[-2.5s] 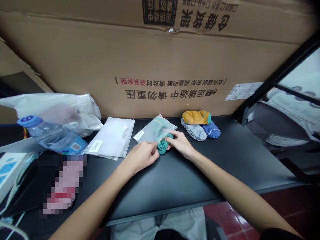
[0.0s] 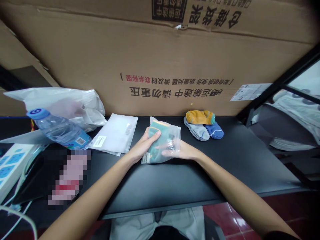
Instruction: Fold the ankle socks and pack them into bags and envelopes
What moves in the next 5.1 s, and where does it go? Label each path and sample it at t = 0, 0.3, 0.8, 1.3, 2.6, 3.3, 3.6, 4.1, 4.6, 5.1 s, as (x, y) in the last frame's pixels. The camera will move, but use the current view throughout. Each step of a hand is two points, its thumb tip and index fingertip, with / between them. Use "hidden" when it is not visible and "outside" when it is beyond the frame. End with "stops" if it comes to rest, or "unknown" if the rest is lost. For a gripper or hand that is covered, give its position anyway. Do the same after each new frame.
green ankle socks: (159, 141) (156, 136) (154, 137) (157, 135) (164, 125) (160, 125) (162, 122) stops
frosted zip bag with white label: (162, 141) (157, 136) (155, 138) (156, 135) (164, 127) (159, 125) (162, 124) stops
frosted zip bag with white label: (115, 133) (115, 133) (115, 133) (115, 133) (115, 133) (115, 133) (115, 133) (115, 133) (111, 134) (152, 149)
left hand: (160, 132)/(159, 129) (158, 130)/(156, 127) (151, 128)/(137, 115) (156, 135)/(158, 135) (160, 140)/(161, 141) (145, 131)/(149, 128) (155, 141)/(154, 133) (147, 134)/(147, 130) (134, 131)/(130, 134) (162, 147)/(160, 152)
right hand: (162, 155)/(156, 150) (168, 134)/(162, 134) (170, 134)/(167, 123) (165, 137)/(169, 122) (168, 140)/(161, 136) (177, 128)/(175, 127) (174, 132)/(171, 129) (171, 133)/(168, 125) (167, 140)/(162, 139) (165, 135)/(163, 140)

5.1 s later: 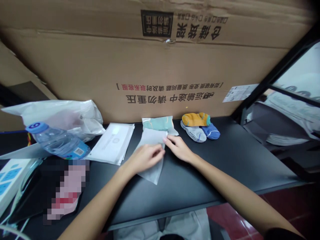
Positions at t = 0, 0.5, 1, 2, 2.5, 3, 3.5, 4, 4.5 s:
frosted zip bag with white label: (150, 155) (150, 171) (154, 183) (136, 151) (136, 144) (127, 138) (126, 140) stops
mustard yellow ankle socks: (195, 119) (195, 119) (195, 119) (195, 119) (195, 119) (196, 118) (198, 118) (161, 142) (160, 165)
left hand: (161, 152)/(160, 157) (159, 143)/(159, 143) (155, 138)/(154, 145) (127, 123)/(126, 129) (151, 144)/(154, 137) (150, 145)/(154, 140) (151, 145)/(155, 141) (145, 140)/(152, 139) (160, 148)/(159, 145)
right hand: (163, 140)/(161, 145) (159, 150)/(166, 156) (160, 147)/(167, 155) (157, 152)/(163, 161) (156, 155)/(157, 161) (186, 125)/(188, 117) (194, 121)/(195, 118) (170, 150)/(163, 144) (162, 155)/(162, 160)

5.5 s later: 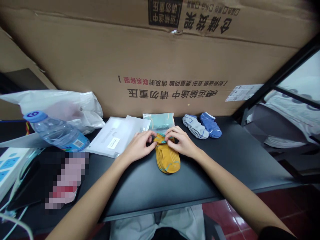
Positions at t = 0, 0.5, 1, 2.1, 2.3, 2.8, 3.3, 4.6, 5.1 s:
left hand: (156, 143)/(156, 138) (155, 143)/(160, 143) (154, 140)/(154, 137) (154, 139)/(156, 139) (154, 139)/(155, 140) (155, 136)/(157, 136) (156, 139)/(157, 140) (160, 142)/(159, 138) (163, 152)/(165, 135)
right hand: (169, 140)/(166, 142) (170, 140)/(163, 135) (168, 144)/(163, 145) (168, 144)/(162, 143) (168, 144)/(162, 143) (167, 144)/(161, 138) (169, 144)/(162, 141) (168, 145)/(160, 133) (165, 145)/(158, 134)

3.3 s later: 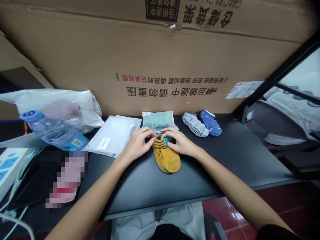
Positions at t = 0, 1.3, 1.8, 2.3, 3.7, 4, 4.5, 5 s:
frosted zip bag with white label: (118, 135) (118, 135) (118, 135) (118, 135) (142, 141) (144, 140) (146, 141) (144, 137)
mustard yellow ankle socks: (166, 155) (166, 154) (162, 156) (161, 155) (169, 153) (172, 156) (173, 159) (170, 156)
left hand: (156, 138)/(157, 139) (159, 140)/(158, 136) (162, 150)/(164, 134) (158, 135)/(158, 129) (155, 141)/(154, 139) (153, 139)/(154, 139) (154, 140)/(155, 140) (156, 140)/(157, 141)
right hand: (168, 143)/(161, 139) (167, 143)/(159, 132) (164, 144)/(157, 133) (160, 136)/(158, 131) (162, 136)/(161, 133) (164, 144)/(163, 139) (165, 145)/(162, 140) (160, 139)/(163, 130)

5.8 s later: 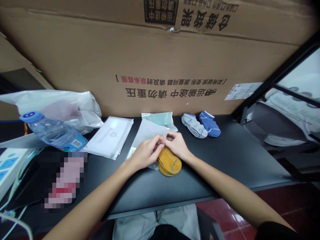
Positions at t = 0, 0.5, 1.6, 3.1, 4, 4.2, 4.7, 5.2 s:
frosted zip bag with white label: (147, 140) (145, 140) (145, 145) (149, 164) (150, 156) (150, 141) (152, 174) (156, 175)
mustard yellow ankle socks: (167, 159) (165, 155) (161, 150) (149, 159) (149, 156) (149, 142) (154, 173) (157, 173)
left hand: (162, 145)/(162, 146) (160, 141)/(158, 140) (159, 158)/(158, 157) (148, 135)/(145, 140) (145, 130)/(143, 135) (136, 125)/(136, 128) (158, 139)/(157, 143) (160, 146)/(158, 148)
right hand: (159, 140)/(158, 137) (159, 141)/(162, 133) (162, 142)/(165, 133) (157, 156)/(158, 155) (165, 135)/(164, 139) (168, 132)/(171, 141) (160, 143)/(161, 147) (163, 144)/(165, 148)

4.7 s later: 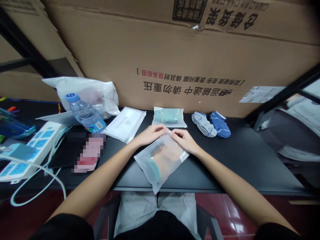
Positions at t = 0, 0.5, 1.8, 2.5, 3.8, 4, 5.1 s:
frosted zip bag with white label: (161, 159) (163, 160) (175, 129) (164, 145) (175, 113) stops
mustard yellow ankle socks: (162, 159) (164, 159) (175, 127) (164, 144) (173, 112) stops
frosted bag with gray logo: (126, 123) (126, 123) (126, 123) (126, 123) (119, 125) (124, 123) (158, 156)
left hand: (168, 130)/(167, 134) (170, 136)/(167, 139) (165, 128)/(162, 111) (164, 128)/(162, 119) (144, 120)/(145, 117) (142, 122)/(139, 121) (167, 128)/(166, 130)
right hand: (170, 134)/(170, 139) (172, 135)/(173, 139) (197, 117)/(190, 122) (174, 135)/(175, 139) unknown

